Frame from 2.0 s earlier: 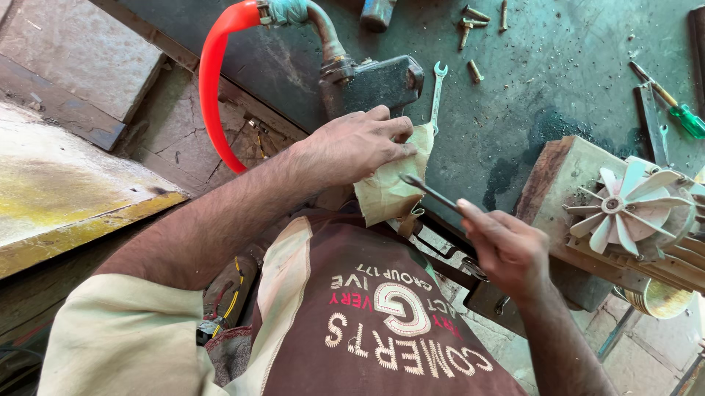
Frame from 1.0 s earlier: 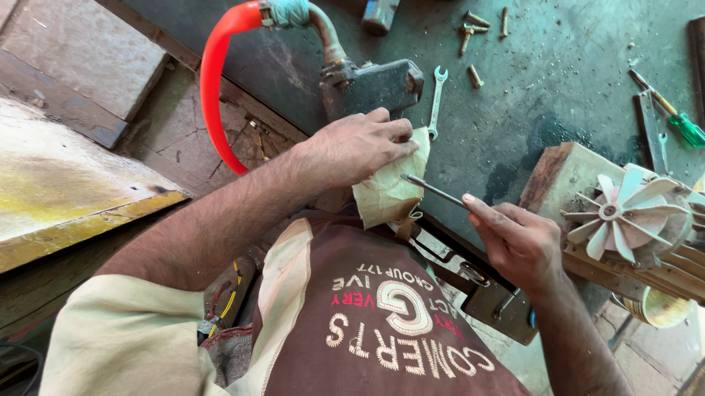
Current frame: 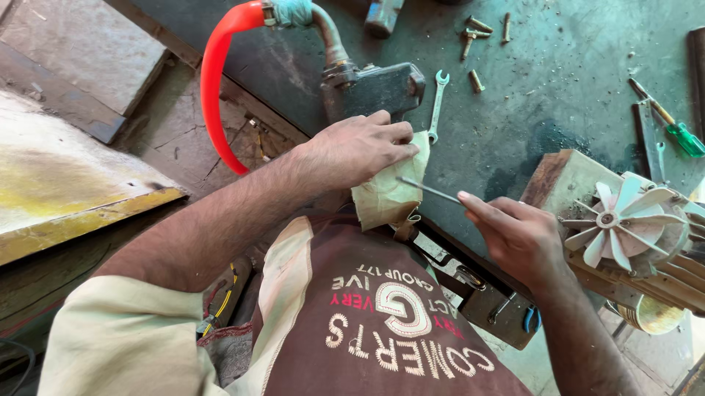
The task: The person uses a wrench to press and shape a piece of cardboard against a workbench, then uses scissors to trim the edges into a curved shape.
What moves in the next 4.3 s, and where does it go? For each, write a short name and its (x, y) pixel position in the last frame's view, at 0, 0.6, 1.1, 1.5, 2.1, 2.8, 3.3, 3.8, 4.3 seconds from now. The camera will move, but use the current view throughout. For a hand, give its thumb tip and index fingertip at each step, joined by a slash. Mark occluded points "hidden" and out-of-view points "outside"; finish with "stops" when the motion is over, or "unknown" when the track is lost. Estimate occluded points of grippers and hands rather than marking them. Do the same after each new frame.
dark open-ended wrench: (448, 198) (453, 183) (449, 189) (452, 191) (451, 189) (446, 188) (448, 225) (394, 244) (369, 240)
left hand: (375, 165)/(414, 149) (374, 165)/(412, 148) (378, 163)/(414, 147) (366, 178)/(414, 147) (376, 166)/(409, 149) (374, 169)/(407, 153) (374, 173)/(394, 168) (371, 167)/(385, 162) (370, 162)/(384, 160)
right hand: (467, 214)/(459, 190) (471, 202)/(460, 182) (470, 207)/(457, 188) (470, 211)/(457, 189) (469, 204)/(461, 185) (466, 205)/(456, 183) (457, 245)/(461, 224) (386, 272)/(406, 252) (357, 258)/(379, 241)

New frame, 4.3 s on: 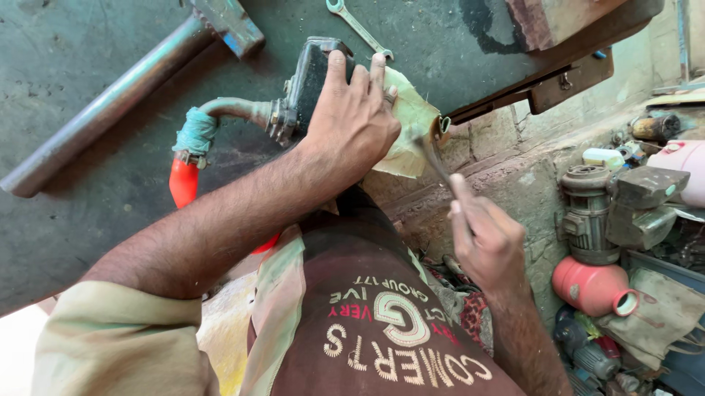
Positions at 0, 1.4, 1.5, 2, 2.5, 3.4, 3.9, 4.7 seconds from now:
dark open-ended wrench: (446, 180) (412, 189) (421, 191) (432, 190) (441, 180) (431, 176) (502, 149) (488, 112)
left hand: (368, 122)/(372, 101) (375, 137)/(357, 123) (362, 132)/(360, 126) (365, 129)/(374, 100) (375, 118)/(362, 105) (368, 121)/(368, 94) (364, 130)/(377, 78) (376, 134)/(401, 87)
right hand: (455, 201)/(456, 174) (415, 217)/(421, 185) (428, 213)/(436, 183) (436, 211)/(445, 184) (451, 204)/(457, 175) (439, 198)/(444, 169) (490, 138)/(468, 144) (472, 131)/(478, 119)

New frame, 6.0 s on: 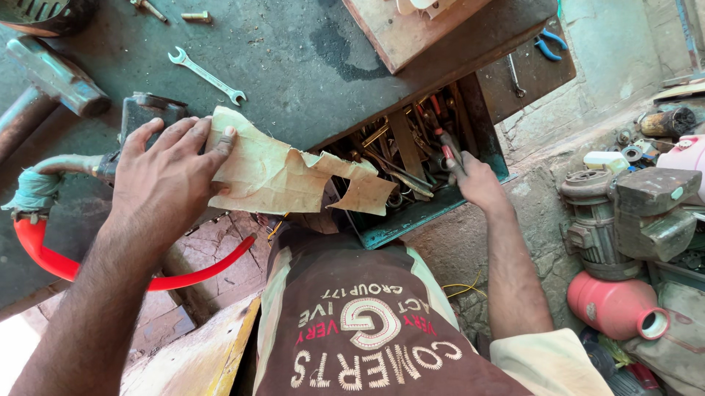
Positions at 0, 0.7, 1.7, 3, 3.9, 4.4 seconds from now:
dark open-ended wrench: hidden (463, 122) outside hidden (423, 216) (343, 229)
thin tan cardboard sheet: (281, 176) (273, 184) (252, 166) (248, 186) (233, 178) (239, 175)
red-handled pliers: (443, 137) (342, 58) hidden hidden hidden hidden
left hand: (216, 182)/(229, 134) (220, 173)/(230, 150) (236, 184)/(244, 156) (191, 180)/(203, 142) (195, 181)/(209, 144) (209, 170)/(218, 148)
right hand: (454, 162)/(457, 170) (424, 133)/(412, 143) outside (417, 205)/(403, 207) (421, 205)/(417, 193) (342, 247)/(339, 220)

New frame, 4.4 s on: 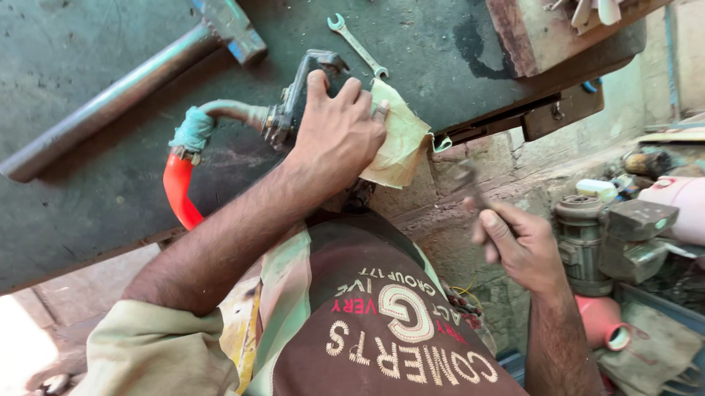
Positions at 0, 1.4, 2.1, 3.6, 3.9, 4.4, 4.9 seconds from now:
dark open-ended wrench: (480, 204) (436, 180) (440, 187) (440, 181) (410, 199) (382, 199) (377, 194)
thin tan cardboard sheet: (397, 137) (398, 129) (401, 131) (386, 142) (389, 135) (384, 134) (381, 131)
left hand: (371, 127)/(376, 106) (371, 129)/(380, 101) (375, 125)/(384, 98) (362, 131)/(374, 108) (359, 131)/(369, 108) (355, 130)/(359, 109) (353, 130)/(350, 118)
right hand: (482, 219)/(472, 195) (448, 208)/(445, 178) (452, 209)/(453, 176) (449, 213)/(449, 172) (419, 232)/(426, 192) (386, 237)/(395, 196) (378, 232)/(389, 187)

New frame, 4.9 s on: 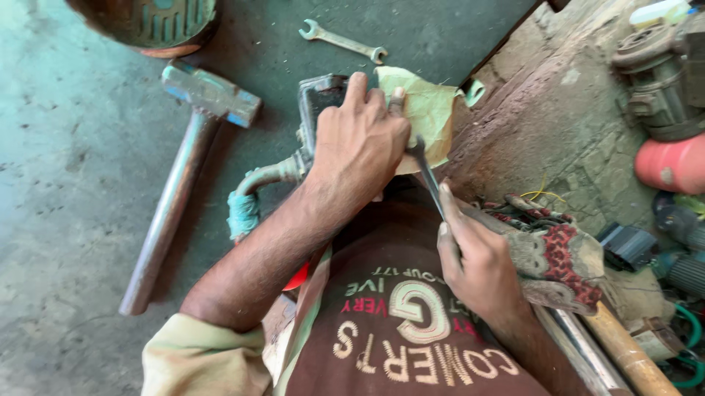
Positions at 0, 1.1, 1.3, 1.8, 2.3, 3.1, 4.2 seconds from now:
dark open-ended wrench: (435, 191) (445, 195) (458, 196) (467, 162) (445, 139) (446, 137) (463, 127)
left hand: (394, 125)/(387, 111) (392, 133)/(398, 94) (390, 131)/(399, 92) (388, 139)/(407, 93) (385, 119)/(405, 101) (398, 122)/(404, 107) (379, 133)/(413, 98)
right hand: (443, 229)/(448, 183) (463, 231)/(466, 191) (458, 226)/(462, 184) (482, 177)/(479, 158) (476, 145)/(466, 131) (480, 141)/(467, 128) (488, 141)/(476, 126)

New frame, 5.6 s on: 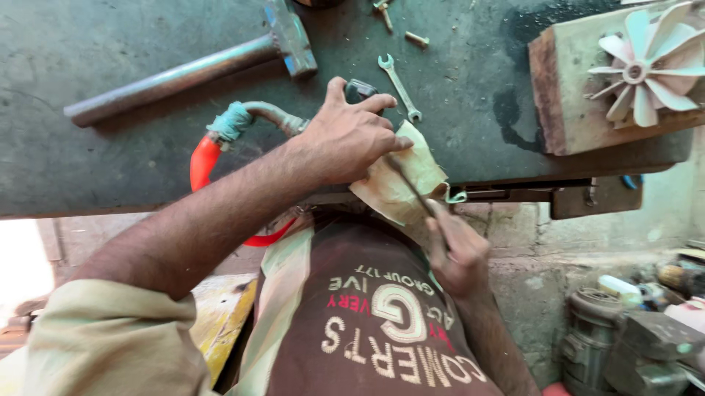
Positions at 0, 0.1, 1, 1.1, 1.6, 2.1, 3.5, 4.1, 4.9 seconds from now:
left hand: (364, 169)/(408, 144) (364, 170)/(409, 143) (357, 168)/(407, 140) (358, 164)/(407, 140) (354, 170)/(407, 140) (352, 172)/(405, 140) (371, 194)/(411, 142) (373, 181)/(388, 156) (365, 193)/(378, 168)
right hand: (436, 215)/(437, 196) (430, 219)/(433, 200) (430, 217)/(434, 206) (422, 219)/(426, 208) (422, 217)/(427, 206) (421, 221)/(428, 195) (429, 224)/(444, 203) (425, 221)/(433, 194) (416, 223)/(424, 204)

